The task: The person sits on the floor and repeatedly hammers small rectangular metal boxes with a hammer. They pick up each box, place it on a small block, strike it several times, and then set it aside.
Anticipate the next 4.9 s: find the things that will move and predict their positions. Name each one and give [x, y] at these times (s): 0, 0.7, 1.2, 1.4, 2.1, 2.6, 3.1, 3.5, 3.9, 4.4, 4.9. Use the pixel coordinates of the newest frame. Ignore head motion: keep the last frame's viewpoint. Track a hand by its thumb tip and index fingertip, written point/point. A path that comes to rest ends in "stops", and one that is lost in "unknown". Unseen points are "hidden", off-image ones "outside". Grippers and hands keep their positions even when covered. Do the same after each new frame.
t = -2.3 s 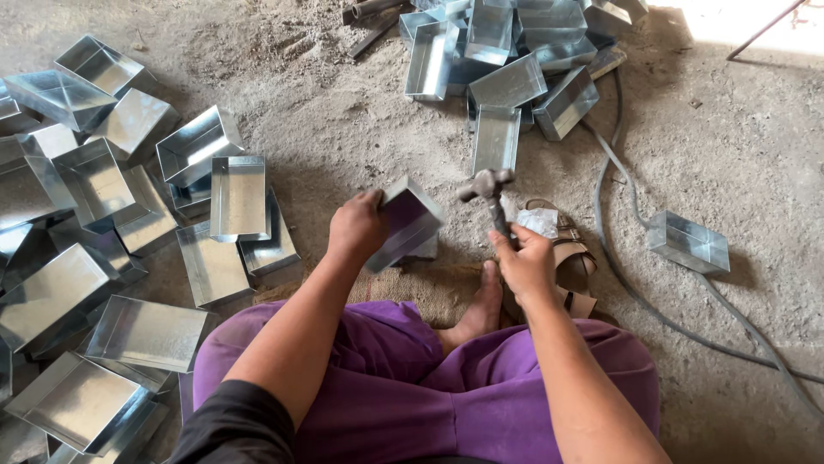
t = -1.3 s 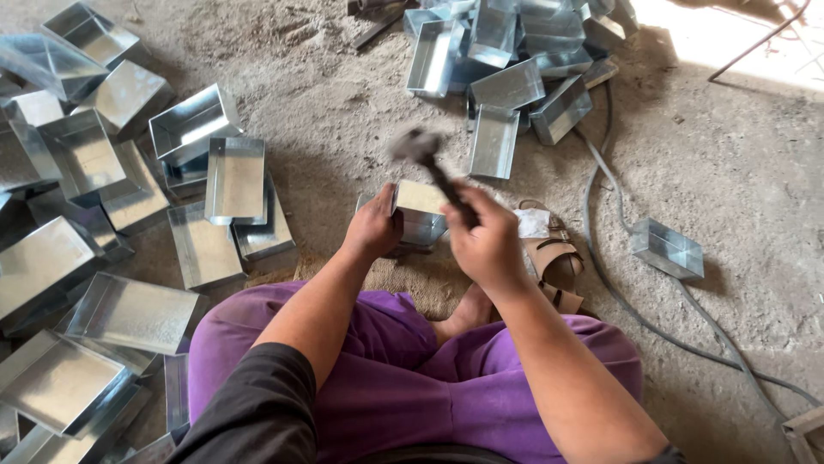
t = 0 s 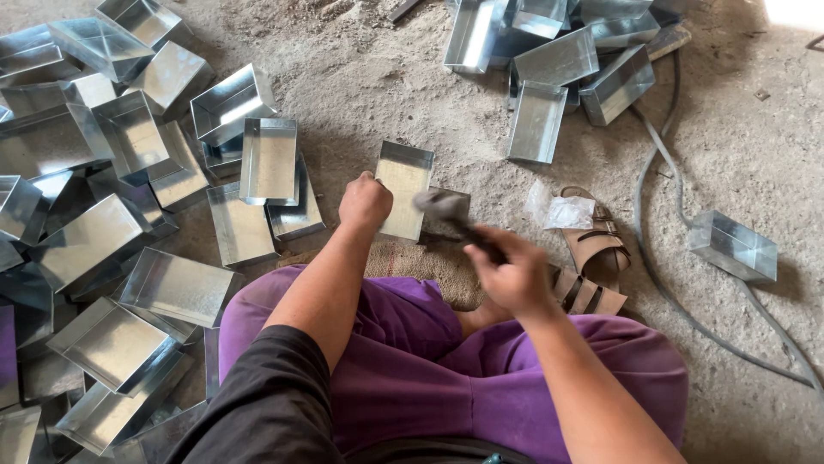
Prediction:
ball-peen hammer: [463, 226] [446, 225] [477, 222] [485, 238] [505, 212] outside outside outside [538, 349] [540, 322] [683, 243]
rectangular sheet-metal box: hidden hidden hidden hidden hidden hidden hidden hidden hidden [323, 284] [410, 196]
left hand: [375, 183]/[372, 183] [376, 178]/[372, 183] [380, 178]/[373, 183] [386, 196]/[379, 197] [466, 181]/[464, 151] outside/[15, 357] outside [70, 370]/[77, 360] [318, 306]/[307, 282] [308, 296]/[303, 282] [412, 186]/[414, 174]
right hand: [470, 249]/[476, 228] [461, 251]/[471, 234] [483, 251]/[488, 238] [482, 254]/[487, 255] [507, 246]/[513, 230] outside outside outside [518, 389]/[520, 377] [516, 355]/[520, 345] [641, 313]/[641, 266]

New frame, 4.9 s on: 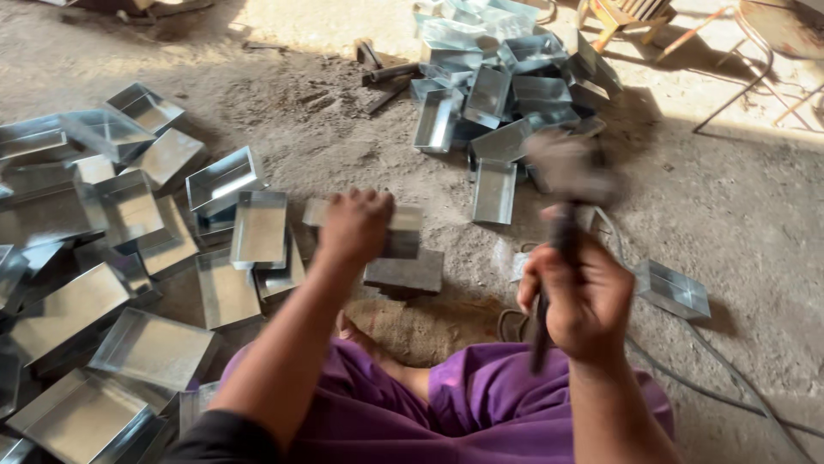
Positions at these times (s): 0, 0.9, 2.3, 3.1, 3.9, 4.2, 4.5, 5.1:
ball-peen hammer: [566, 219] [546, 228] [482, 225] [440, 278] [508, 239] [618, 198] [431, 213] [442, 219]
rectangular sheet-metal box: [380, 227] [439, 235] [426, 255] [399, 270] [420, 243] [429, 250] stops
left hand: [382, 218]/[384, 210] [411, 232]/[412, 221] [405, 245]/[403, 228] [399, 245]/[404, 223] [397, 244]/[394, 215] [400, 254]/[396, 231] stops
right hand: [547, 267]/[546, 242] [544, 262]/[536, 258] [483, 259]/[480, 252] [455, 299]/[457, 283] [505, 271]/[509, 264] [569, 249]/[572, 235] [459, 240]/[457, 223] [457, 256]/[466, 231]

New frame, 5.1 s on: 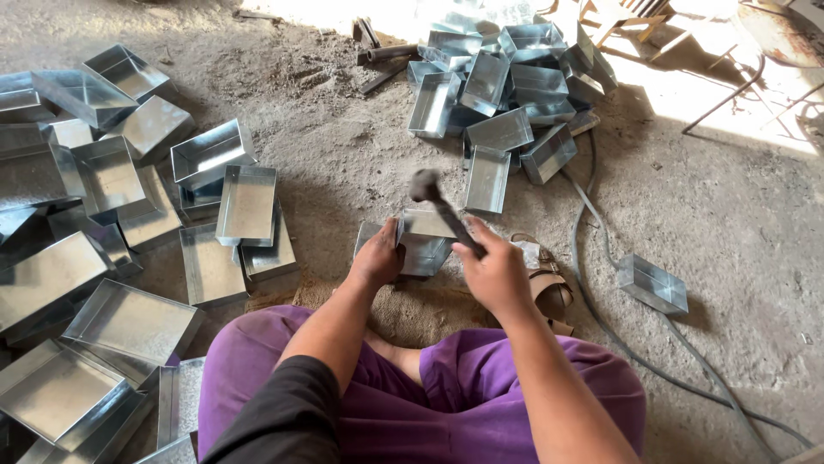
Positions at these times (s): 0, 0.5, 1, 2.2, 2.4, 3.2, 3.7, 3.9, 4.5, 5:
ball-peen hammer: [444, 210] [511, 233] [467, 241] [586, 249] [439, 247] [482, 238] [460, 244] [488, 240] [481, 243] [511, 230]
rectangular sheet-metal box: [424, 242] [395, 243] [383, 245] [350, 259] [347, 256] [375, 244] [375, 243] [374, 243] [375, 238] [392, 247]
left hand: [399, 243]/[395, 218] [389, 229]/[404, 222] [382, 230]/[382, 213] [358, 251]/[322, 228] [356, 249]/[323, 234] [370, 281]/[376, 212] [398, 254]/[372, 205] [398, 257]/[378, 212] [354, 222]/[363, 208] [393, 232]/[394, 222]
right hand: [457, 249]/[467, 224] [505, 270]/[507, 262] [474, 276]/[483, 260] [530, 278]/[539, 262] [456, 267]/[459, 254] [482, 267]/[487, 254] [466, 276]/[470, 267] [480, 268]/[480, 264] [479, 274]/[480, 264] [511, 266]/[511, 260]

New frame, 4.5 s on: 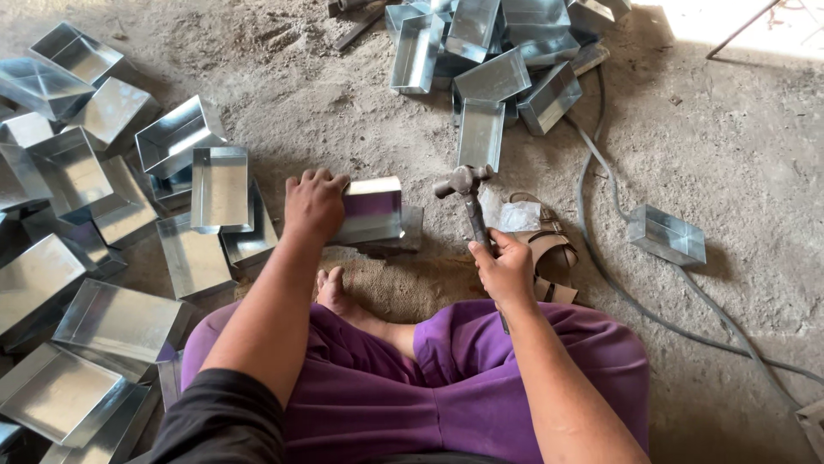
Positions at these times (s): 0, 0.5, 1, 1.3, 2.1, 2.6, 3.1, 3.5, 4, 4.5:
ball-peen hammer: [472, 210] [497, 197] [737, 206] [394, 191] [443, 222] [448, 213] [448, 217] [442, 221] [433, 241] [431, 216]
rectangular sheet-metal box: [360, 211] [377, 221] [398, 213] [396, 215] [364, 217] [363, 218] [370, 224] [375, 219] [365, 219] [371, 230]
left hand: [335, 196]/[345, 180] [376, 205]/[376, 194] [370, 202]/[371, 185] [368, 207]/[373, 185] [367, 207]/[377, 203] [368, 207]/[377, 202] [369, 207]/[369, 190] [378, 263]/[370, 187] [366, 260]/[363, 187] [362, 268]/[373, 196]
right hand: [471, 244]/[472, 233] [499, 238]/[500, 231] [625, 243]/[646, 202] [420, 216]/[423, 196] [455, 247]/[461, 232] [452, 240]/[464, 222] [452, 247]/[461, 234] [451, 251]/[458, 235] [447, 257]/[452, 240] [441, 241]/[446, 228]

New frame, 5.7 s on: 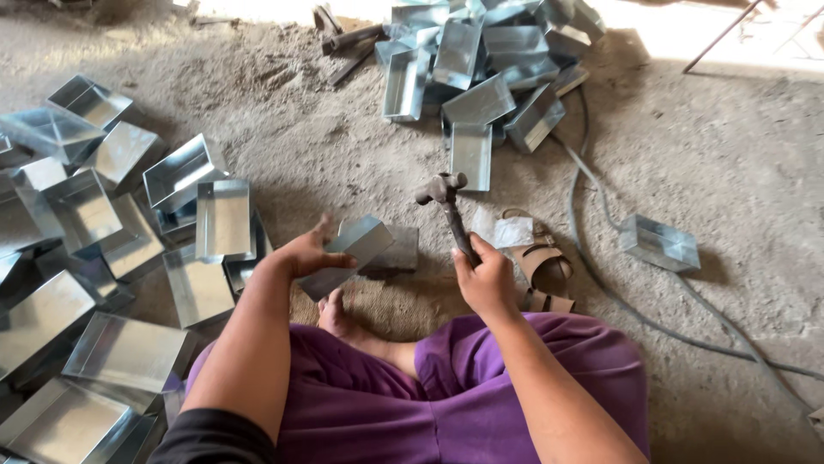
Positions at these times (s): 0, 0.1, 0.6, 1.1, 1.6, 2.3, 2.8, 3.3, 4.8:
ball-peen hammer: [453, 217] [460, 213] [454, 222] [458, 222] [414, 229] [450, 224] [606, 131] [396, 193] [396, 244]
rectangular sheet-metal box: [345, 256] [361, 228] [379, 210] [374, 225] [337, 256] [364, 248] [407, 229] [405, 229] [365, 214]
left hand: [354, 261]/[323, 206] [364, 259]/[325, 190] [387, 248]/[350, 185] [377, 250]/[355, 195] [343, 246]/[331, 245] [346, 227]/[352, 223] [377, 228]/[369, 203] [376, 229]/[367, 206] [334, 222]/[337, 219]
right hand: [454, 248]/[458, 244] [461, 246]/[464, 238] [457, 258]/[459, 249] [466, 256]/[468, 246] [431, 257]/[430, 253] [452, 254]/[456, 238] [556, 219]/[552, 200] [423, 239]/[427, 218] [416, 275]/[418, 259]

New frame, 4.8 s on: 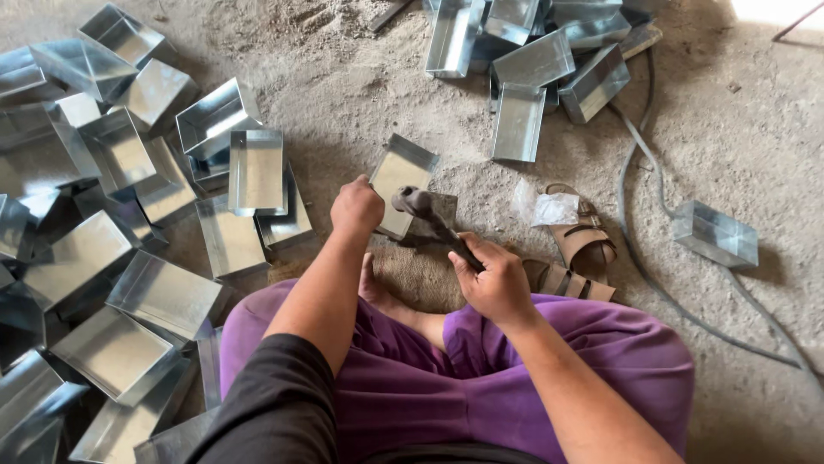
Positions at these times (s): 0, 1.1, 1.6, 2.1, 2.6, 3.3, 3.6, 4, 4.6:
ball-peen hammer: [435, 223] [488, 228] [455, 250] [451, 253] [462, 249] [495, 203] [508, 201] [453, 229] [456, 217]
rectangular sheet-metal box: [400, 186] [399, 198] [390, 245] [619, 10] [622, 110] stops
rectangular sheet-metal box: [257, 171] [257, 171] [257, 171] [257, 171] [266, 173] [387, 202] stops
left hand: [368, 192]/[371, 188] [371, 192]/[365, 191] [390, 216]/[393, 217] [399, 37]/[396, 67] [287, 182]/[264, 186] [355, 231]/[363, 228] [389, 240]/[376, 178] [390, 245]/[379, 172] [389, 243]/[376, 171]
right hand: [454, 258]/[457, 241] [487, 250]/[484, 259] [454, 271]/[461, 274] [457, 280]/[464, 270] [463, 268]/[470, 251] [487, 228]/[489, 232] [505, 229]/[513, 210] [465, 243]/[468, 223] [465, 244]/[470, 221]

